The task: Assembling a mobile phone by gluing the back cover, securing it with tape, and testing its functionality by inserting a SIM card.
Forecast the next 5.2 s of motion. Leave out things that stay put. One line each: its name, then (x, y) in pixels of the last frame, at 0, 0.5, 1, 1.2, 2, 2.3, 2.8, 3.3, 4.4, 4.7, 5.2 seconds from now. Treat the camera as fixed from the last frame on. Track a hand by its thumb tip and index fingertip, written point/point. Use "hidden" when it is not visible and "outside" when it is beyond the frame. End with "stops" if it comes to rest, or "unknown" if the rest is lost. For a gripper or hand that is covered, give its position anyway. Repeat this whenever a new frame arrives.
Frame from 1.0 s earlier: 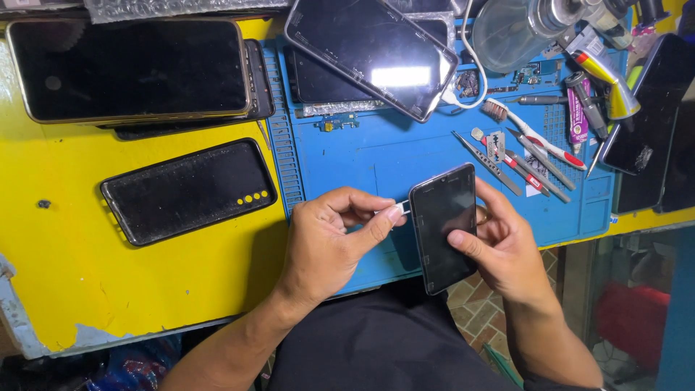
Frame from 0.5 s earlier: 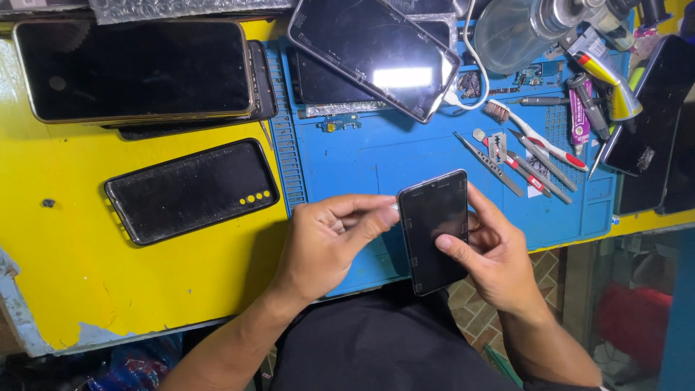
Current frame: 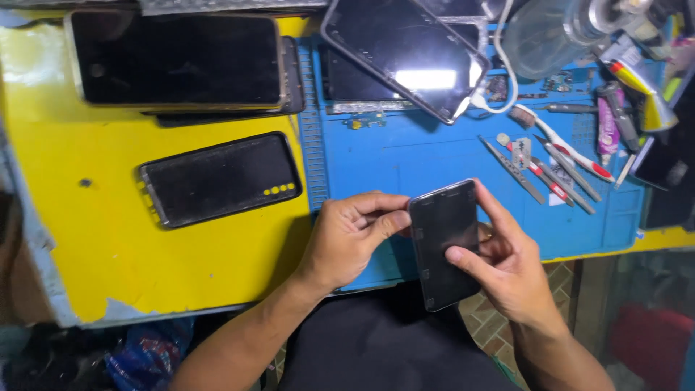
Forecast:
black smartphone: (446, 244) (412, 220) (402, 223) (404, 223) (400, 221) (402, 213) (423, 207) (435, 201) (387, 221) (375, 238) (363, 231)
black phone case: (220, 179) (220, 179) (220, 179) (220, 179) (220, 179) (220, 179) (220, 179) (259, 200) (382, 217) (373, 229) (358, 225)
left hand: (408, 217)/(416, 202) (377, 210)/(382, 190) (361, 213)/(367, 196) (370, 206)/(378, 188) (360, 202)/(372, 182) (358, 199)/(367, 179) (306, 209)/(313, 157) (302, 210)/(282, 157) (341, 246)/(337, 179) (349, 229)/(353, 204) (324, 224)/(325, 201)
right hand: (452, 254)/(477, 182) (431, 230)/(449, 179) (426, 234)/(440, 209) (428, 228)/(440, 205) (411, 255)/(437, 211) (405, 254)/(441, 194) (399, 250)/(466, 183) (410, 245)/(477, 178) (393, 257)/(403, 184) (395, 268)/(396, 212) (421, 238)/(412, 190)

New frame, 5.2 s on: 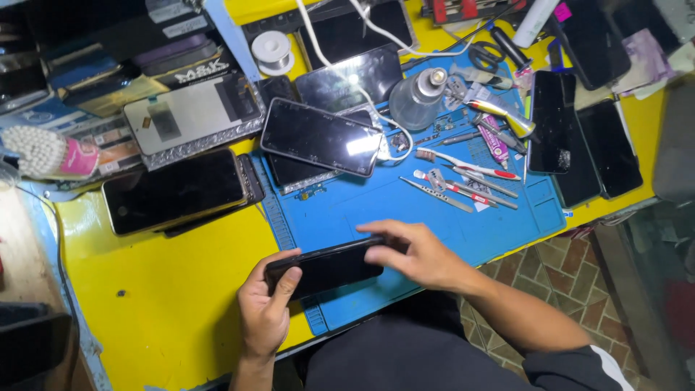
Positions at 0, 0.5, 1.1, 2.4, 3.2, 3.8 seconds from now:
black smartphone: (326, 268) (302, 246) (283, 254) (268, 264) (265, 275) (286, 272)
black phone case: (326, 266) (299, 247) (283, 253) (270, 262) (267, 274) (287, 271)
white charging cable: (413, 51) (413, 51) (388, 42) (384, 160) (364, 185) (385, 181)
left hand: (295, 271)/(294, 254) (315, 260)/(304, 231) (293, 263)/(285, 238) (268, 265)/(267, 253) (271, 279)/(268, 265) (299, 278)/(298, 262)
right hand: (368, 262)/(356, 228) (360, 260)/(349, 239) (440, 61)/(435, 48) (369, 245)/(363, 244) (337, 274)/(328, 270) (352, 270)/(352, 269)

